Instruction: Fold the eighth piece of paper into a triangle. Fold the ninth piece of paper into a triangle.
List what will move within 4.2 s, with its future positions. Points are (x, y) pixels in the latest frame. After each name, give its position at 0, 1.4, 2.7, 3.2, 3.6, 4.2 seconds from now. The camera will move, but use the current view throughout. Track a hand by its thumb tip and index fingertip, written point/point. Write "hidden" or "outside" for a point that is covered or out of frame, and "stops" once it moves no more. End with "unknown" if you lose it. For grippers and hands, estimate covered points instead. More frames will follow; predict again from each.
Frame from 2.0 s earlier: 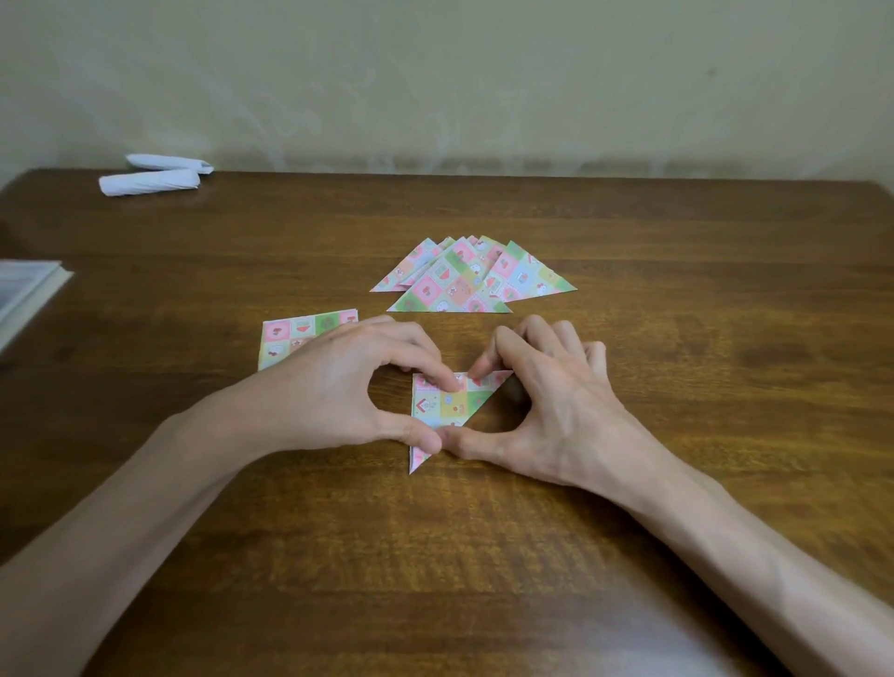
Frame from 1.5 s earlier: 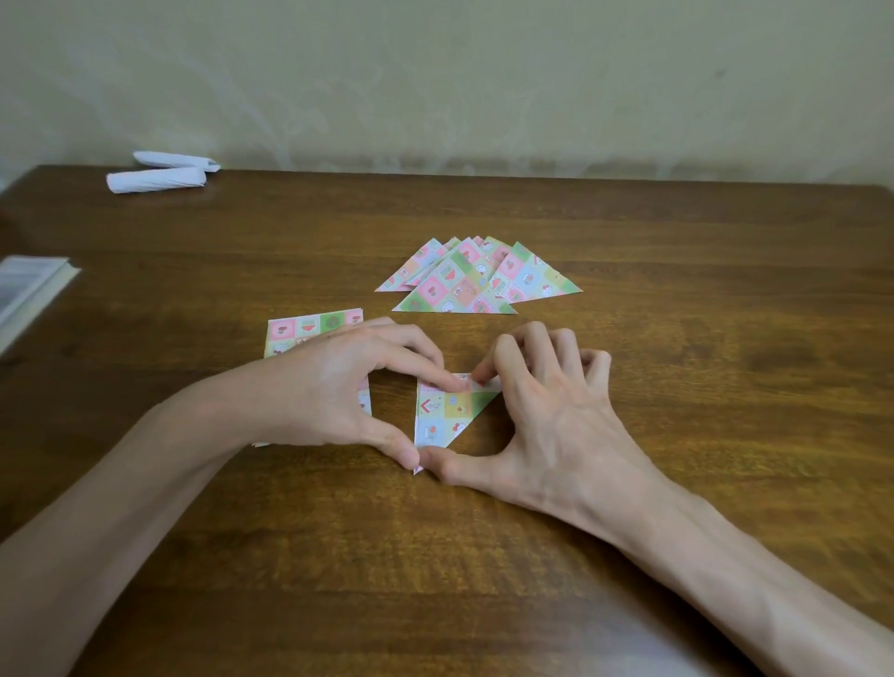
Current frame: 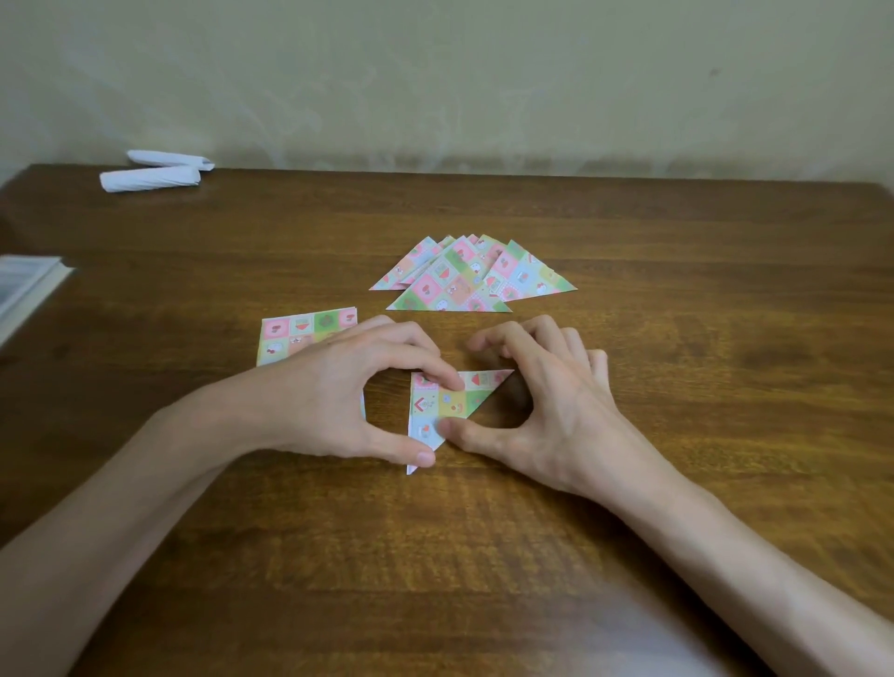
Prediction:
patterned paper triangle (eighth piece): (444, 405) (449, 412) (445, 398) (447, 360) (501, 285) (497, 282)
patterned paper sheet (ninth piece): (300, 339) (300, 339) (300, 339) (300, 339) (300, 339) (301, 375)
left hand: (437, 464)/(466, 395) (437, 466)/(473, 391) (445, 431)/(442, 366) (437, 343)/(432, 350) (387, 311)/(396, 281) (317, 366)/(329, 302)
right hand: (437, 433)/(467, 349) (509, 371)/(515, 313) (454, 404)/(477, 371) (489, 355)/(500, 355) (544, 300)/(556, 306) (503, 288)/(508, 282)

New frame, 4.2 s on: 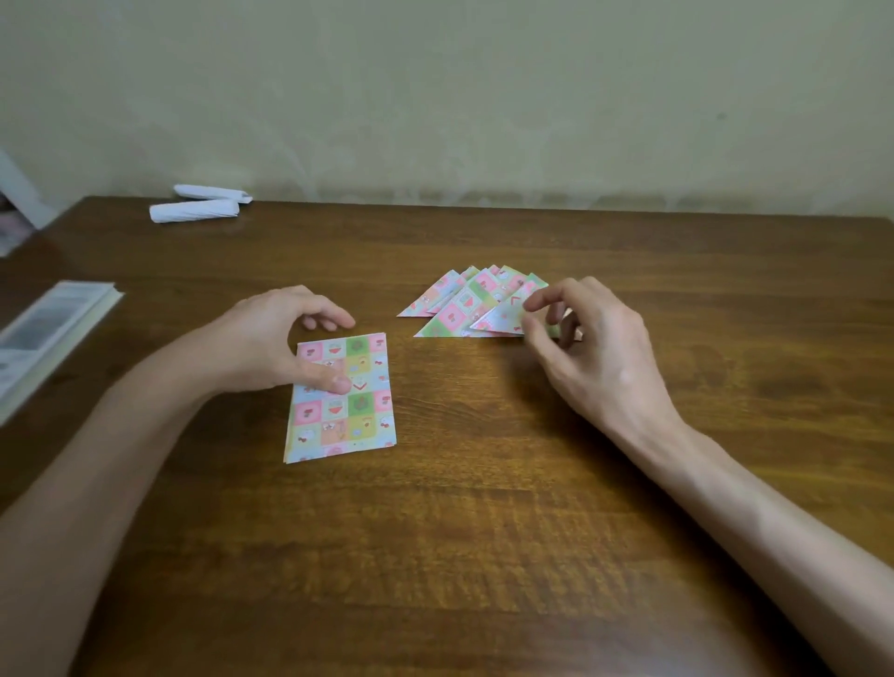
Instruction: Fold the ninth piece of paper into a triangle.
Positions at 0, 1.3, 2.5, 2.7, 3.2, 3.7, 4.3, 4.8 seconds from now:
patterned paper sheet (ninth piece): (342, 398) (372, 342) (515, 402) (517, 403) (512, 400) stops
left hand: (351, 388)/(361, 328) (370, 315)/(371, 298) (458, 440)/(453, 438) (471, 432)/(466, 431) (470, 428)/(464, 433) (468, 417)/(456, 430) (465, 411)/(441, 422) (465, 430)/(480, 414)
right hand: (527, 318)/(532, 312) (412, 373)/(427, 290) (512, 447)/(515, 454) (522, 430)/(536, 443) (520, 404)/(530, 415) (518, 398)/(540, 413) (517, 390)/(529, 399) (515, 396)/(526, 391)

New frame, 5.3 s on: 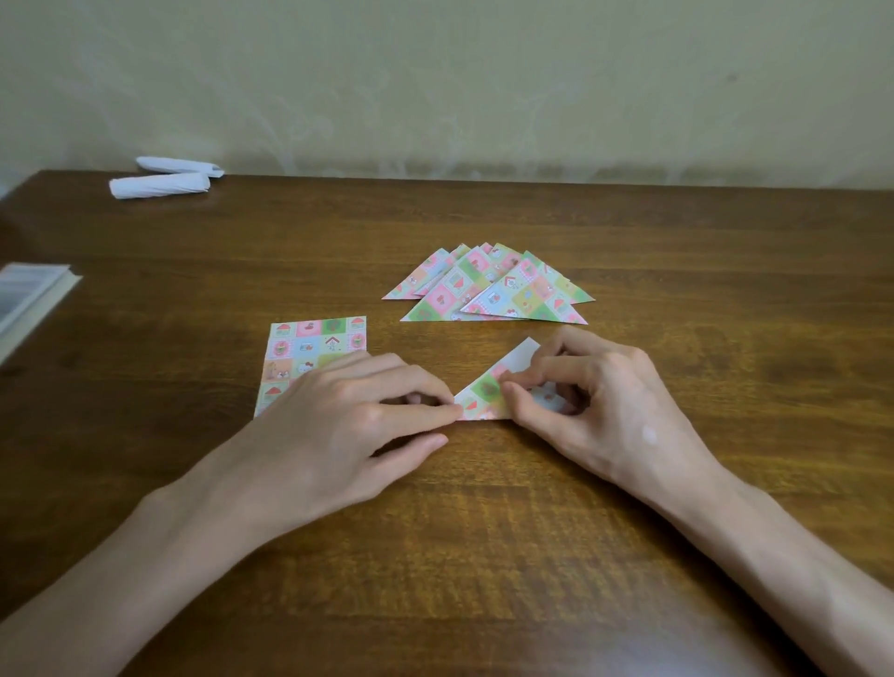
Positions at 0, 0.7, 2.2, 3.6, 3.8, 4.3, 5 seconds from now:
left hand: (440, 433)/(462, 410) (428, 430)/(457, 402) (420, 431)/(435, 416) (419, 427)/(440, 401) (417, 427)/(432, 401) (419, 429)/(444, 413) (461, 400)/(432, 416)
right hand: (507, 389)/(510, 394) (512, 374)/(518, 392) (513, 376)/(522, 395) (512, 376)/(523, 395) (512, 376)/(523, 396) (508, 376)/(526, 400) (455, 410)/(521, 385)

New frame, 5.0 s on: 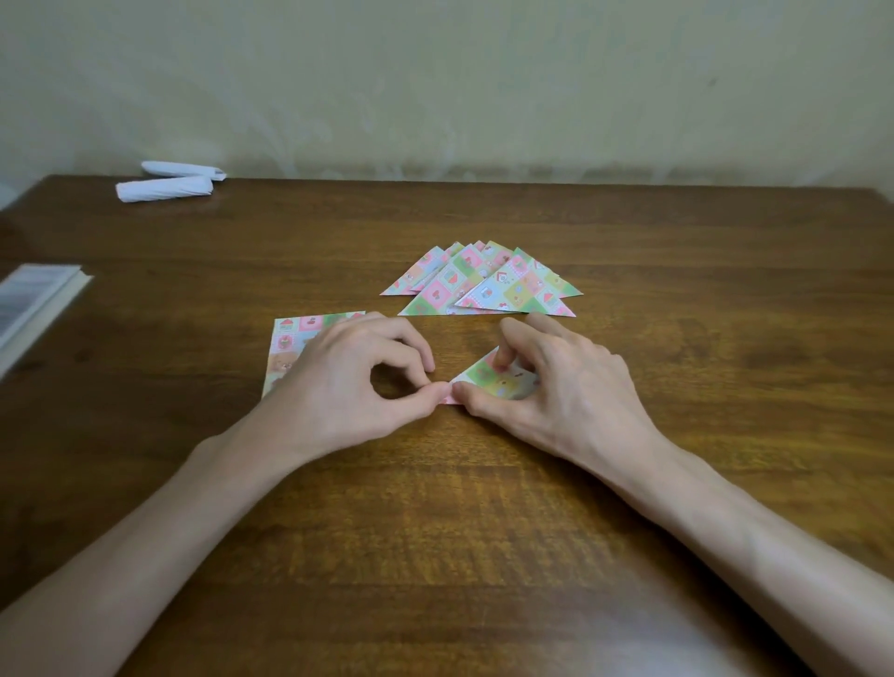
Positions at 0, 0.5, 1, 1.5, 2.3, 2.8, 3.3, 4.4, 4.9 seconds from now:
patterned paper sheet (ninth piece): (503, 378) (502, 380) (504, 380) (504, 381) (505, 378) (511, 378) (511, 379) (521, 377) (520, 380)
left hand: (454, 386)/(428, 403) (456, 396)/(440, 380) (459, 398)/(455, 388) (455, 400)/(454, 388) (461, 394)/(452, 388) (473, 394)/(450, 387) (479, 396)/(484, 372) (508, 395)/(495, 375) (506, 394)/(506, 381)
right hand: (450, 396)/(512, 373) (449, 396)/(511, 373) (455, 395)/(510, 374) (457, 395)/(508, 371) (478, 403)/(502, 374) (485, 399)/(497, 368) (489, 399)/(494, 370) (504, 402)/(497, 364) (528, 400)/(516, 328)

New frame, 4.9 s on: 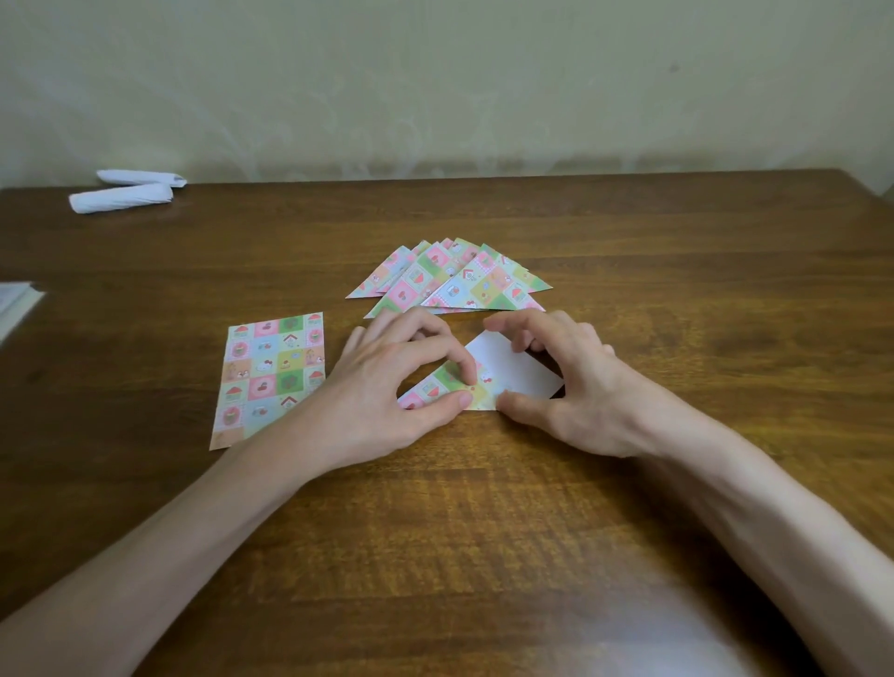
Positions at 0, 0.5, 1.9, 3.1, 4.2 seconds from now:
patterned paper sheet (ninth piece): (487, 378) (487, 377) (479, 375) (470, 373) (479, 370)
left hand: (473, 394)/(473, 380) (473, 392)/(473, 380) (415, 401)/(443, 385) (421, 411)/(445, 385) (455, 403)/(449, 389)
right hand: (497, 399)/(483, 325) (533, 406)/(498, 324) (497, 394)/(469, 322) (418, 405)/(458, 362) (468, 394)/(472, 343)

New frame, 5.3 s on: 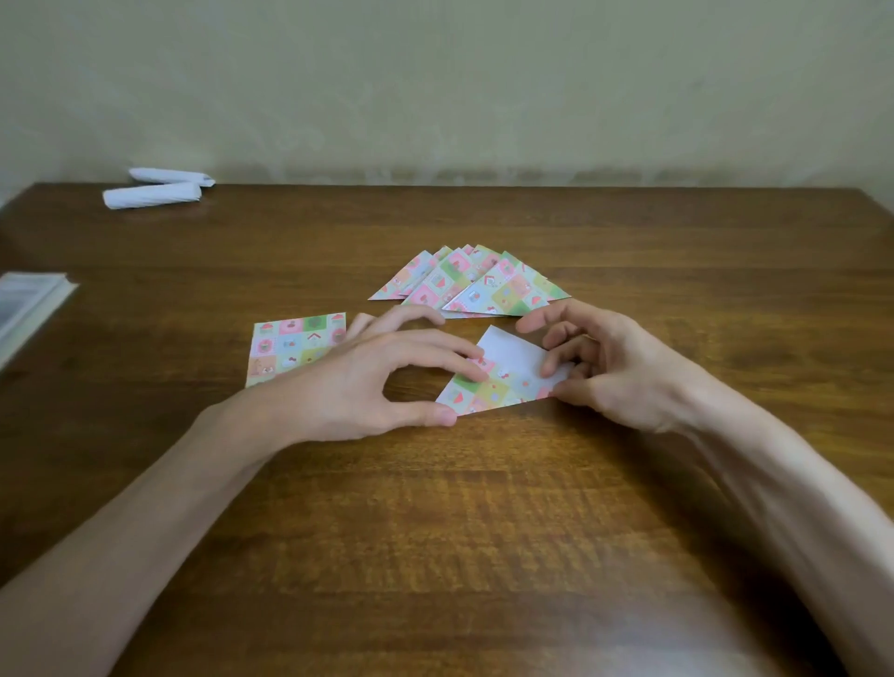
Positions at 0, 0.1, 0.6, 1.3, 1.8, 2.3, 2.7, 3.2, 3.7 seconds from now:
patterned paper sheet (ninth piece): (504, 373) (504, 373) (493, 398) (477, 390) (474, 387) (468, 359) (472, 375) stops
left hand: (457, 417)/(490, 378) (454, 417)/(490, 379) (424, 366)/(465, 379) (466, 388)/(445, 348) (463, 423)/(458, 384) (459, 395)/(452, 386) (455, 410)/(459, 400) (462, 421)/(460, 416) (437, 426)/(466, 410)
right hand: (555, 396)/(520, 336) (552, 393)/(520, 336) (510, 418)/(491, 375) (489, 441)/(475, 383) (485, 428)/(479, 391) (489, 440)/(475, 378) (492, 432)/(482, 420) (484, 418)/(492, 419) (487, 407)/(490, 402)

